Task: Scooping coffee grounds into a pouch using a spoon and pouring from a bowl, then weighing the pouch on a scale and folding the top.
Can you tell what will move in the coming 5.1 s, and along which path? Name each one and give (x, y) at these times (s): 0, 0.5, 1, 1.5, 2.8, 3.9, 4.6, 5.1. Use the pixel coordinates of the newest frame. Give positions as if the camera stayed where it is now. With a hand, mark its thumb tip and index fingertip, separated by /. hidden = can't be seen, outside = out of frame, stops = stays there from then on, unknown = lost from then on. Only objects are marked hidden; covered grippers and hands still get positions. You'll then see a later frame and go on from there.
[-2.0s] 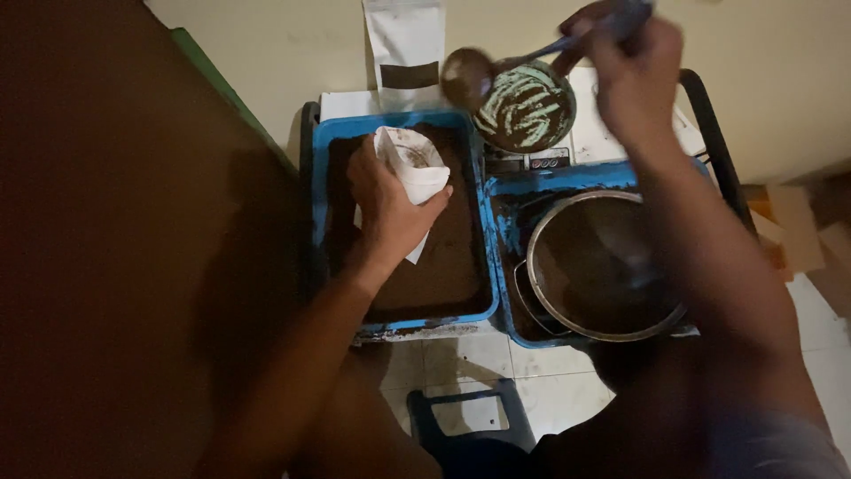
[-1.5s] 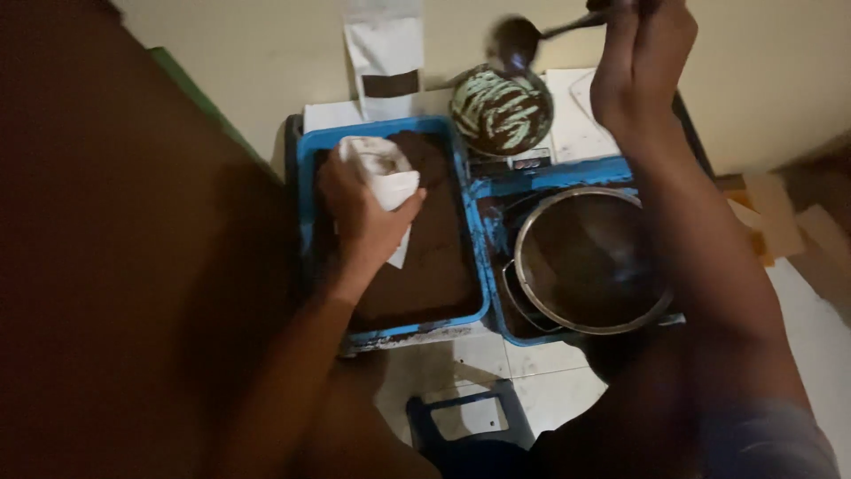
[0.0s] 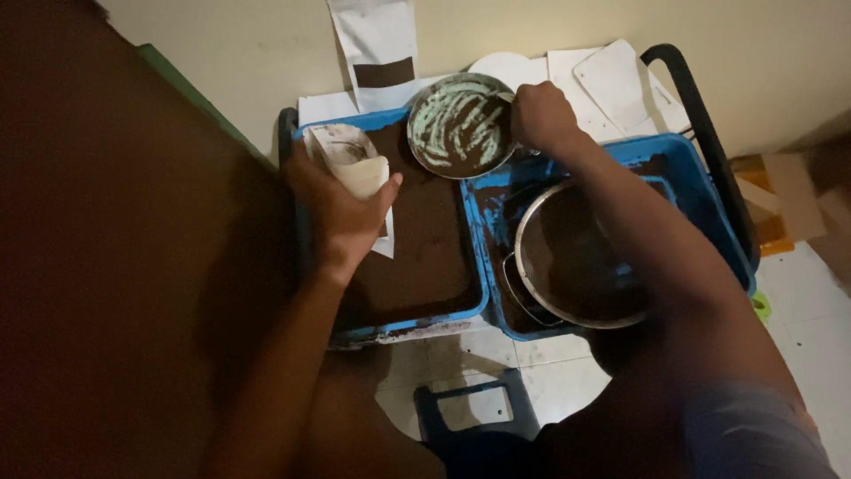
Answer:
white pouch with window: (356, 177) (353, 177) (352, 176) (354, 176) (351, 180) (398, 204) stops
metal spoon: hidden hidden hidden hidden hidden (463, 100) (451, 133) (470, 109)
shallow green bowl: (461, 126) (458, 132) (459, 78) (459, 84) (455, 96) (393, 83) (378, 100) (400, 76)
left hand: (398, 176)/(295, 127) (394, 177)/(294, 138) (395, 175)/(296, 136) (396, 178)/(300, 139) (393, 181)/(294, 137) (435, 201)/(359, 153) (431, 198)/(362, 156) (428, 204)/(362, 160)
right hand: (526, 115)/(529, 117) (520, 114)/(523, 112) (516, 80)/(529, 54) (509, 86)/(529, 62) (510, 98)/(518, 71) (494, 97)/(472, 41) (478, 116)/(458, 75) (499, 117)/(482, 69)

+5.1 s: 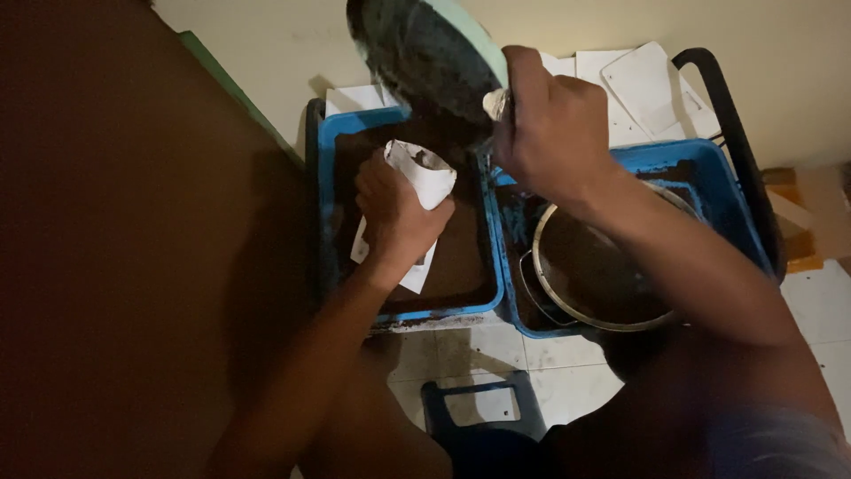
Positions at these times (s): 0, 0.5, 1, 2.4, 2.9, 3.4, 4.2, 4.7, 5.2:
white pouch with window: (415, 200) (416, 201) (415, 199) (414, 198) (423, 197) (437, 192) (474, 188) (492, 183) (476, 181)
metal spoon: (496, 104) (483, 136) hidden (561, 77) (553, 101) (540, 186) (535, 194) stops
shallow green bowl: (428, 69) (409, 93) (455, 63) (533, 91) stops
left hand: (448, 198)/(385, 152) (448, 200)/(386, 152) (449, 199)/(386, 154) (445, 194)/(383, 141) (455, 194)/(395, 143) (469, 195)/(395, 134) (505, 217)/(424, 121) (448, 195)/(424, 165) (443, 177)/(411, 202)
right hand: (525, 113)/(510, 65) (493, 124)/(490, 83) (531, 64)/(535, 27) (608, 1)/(588, 45) (609, 50)/(585, 80) (580, 133)/(590, 135) (503, 172)/(516, 169) (544, 177)/(543, 177) (558, 181)/(553, 126)

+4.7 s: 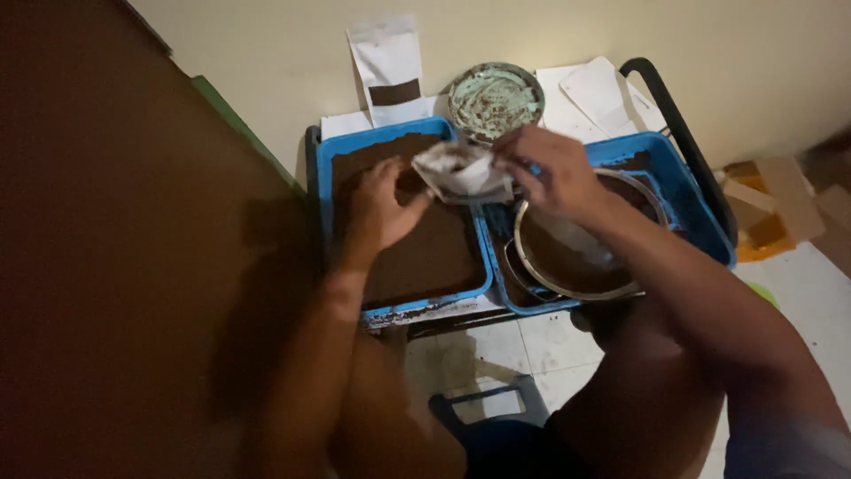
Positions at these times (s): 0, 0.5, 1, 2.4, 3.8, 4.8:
white pouch with window: (461, 173) (450, 177) (452, 183) (472, 197) (473, 212) (465, 223)
left hand: (429, 195)/(407, 173) (422, 177)/(396, 200) (423, 182)/(417, 195) (452, 189)/(448, 204) (465, 201)/(464, 206) (454, 193)/(458, 195)
right hand: (502, 163)/(503, 165) (519, 171)/(508, 124) (524, 166)/(519, 94) (480, 177)/(485, 149) (480, 194)/(498, 197) (465, 190)/(470, 181)

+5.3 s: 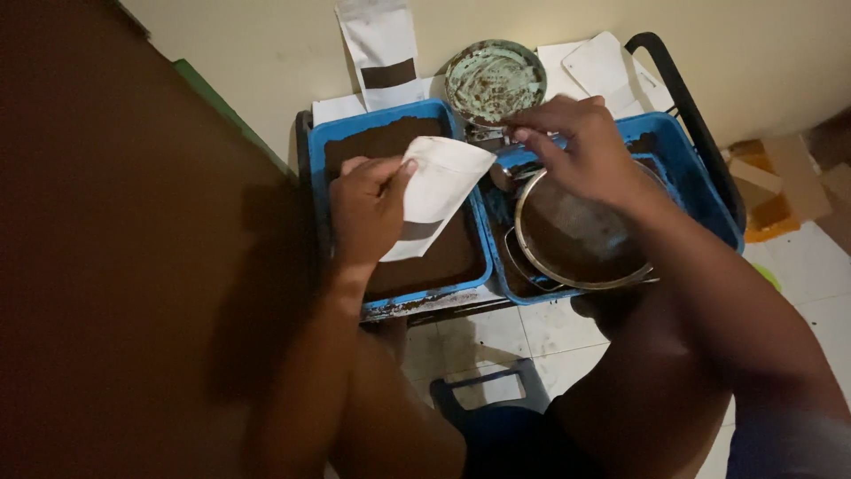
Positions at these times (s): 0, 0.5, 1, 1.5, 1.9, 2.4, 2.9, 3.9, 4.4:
white pouch with window: (433, 194) (430, 194) (452, 190) (455, 189) (464, 192) (454, 199) (461, 194) (470, 192) (472, 196)
left hand: (407, 162)/(413, 166) (408, 165)/(413, 172) (423, 156)/(422, 150) (423, 171)/(422, 173) (442, 165)/(440, 170) (462, 181)/(447, 162) (454, 172)/(441, 165) (462, 178)/(456, 181) (468, 182)/(461, 179)
right hand: (517, 131)/(508, 124) (468, 164)/(474, 161) (483, 150)/(493, 151) (483, 157)/(490, 158) (488, 151)/(500, 158) (464, 184)/(478, 178) (492, 161)/(494, 170) (477, 176)/(487, 168) (472, 178)/(483, 177)

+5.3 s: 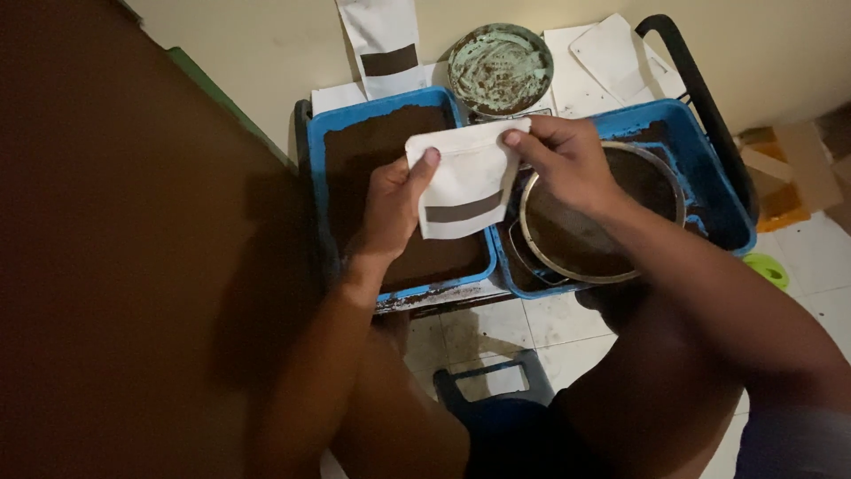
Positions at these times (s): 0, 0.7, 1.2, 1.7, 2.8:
white pouch with window: (464, 180) (485, 174) (476, 159) (458, 158) (296, 64)
left hand: (436, 152)/(448, 177) (469, 161)/(467, 171) (456, 172)/(462, 181) (439, 158)/(459, 170) (267, 66)/(259, 51)
right hand: (512, 135)/(513, 151) (533, 121)/(529, 142) (524, 113)/(521, 105) (463, 219)/(457, 124) (546, 136)/(549, 73)

